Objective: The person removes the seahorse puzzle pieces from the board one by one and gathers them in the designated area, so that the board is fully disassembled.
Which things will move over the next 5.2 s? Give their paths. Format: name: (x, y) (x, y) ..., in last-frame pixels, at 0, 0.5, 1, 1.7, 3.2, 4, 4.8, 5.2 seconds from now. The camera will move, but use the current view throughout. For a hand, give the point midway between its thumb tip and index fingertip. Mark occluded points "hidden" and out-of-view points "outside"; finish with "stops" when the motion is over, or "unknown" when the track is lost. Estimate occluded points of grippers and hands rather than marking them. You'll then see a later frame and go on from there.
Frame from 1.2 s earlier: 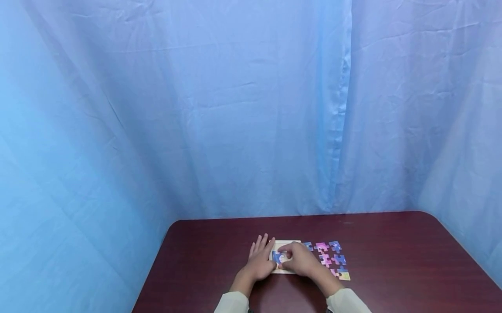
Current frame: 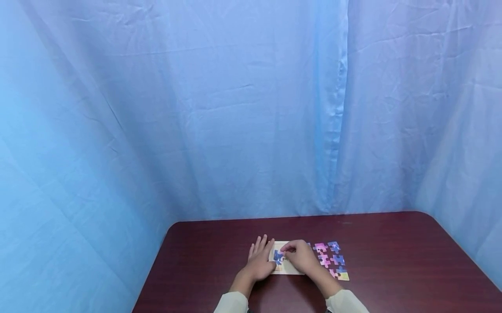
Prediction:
blue and white puzzle piece: (279, 256) (284, 254) (300, 250) (310, 257) hidden (312, 260) stops
right hand: (286, 252) (291, 249) (306, 245) (314, 253) (289, 262) (281, 260) (286, 257) (291, 256)

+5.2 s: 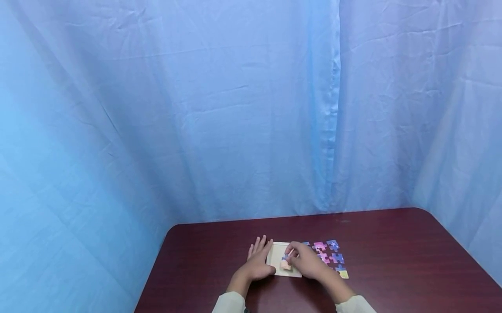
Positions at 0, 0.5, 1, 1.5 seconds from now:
peach and blue corner puzzle piece: (286, 263) (298, 260) (306, 264) hidden
right hand: (290, 256) (301, 253) (309, 258) unknown

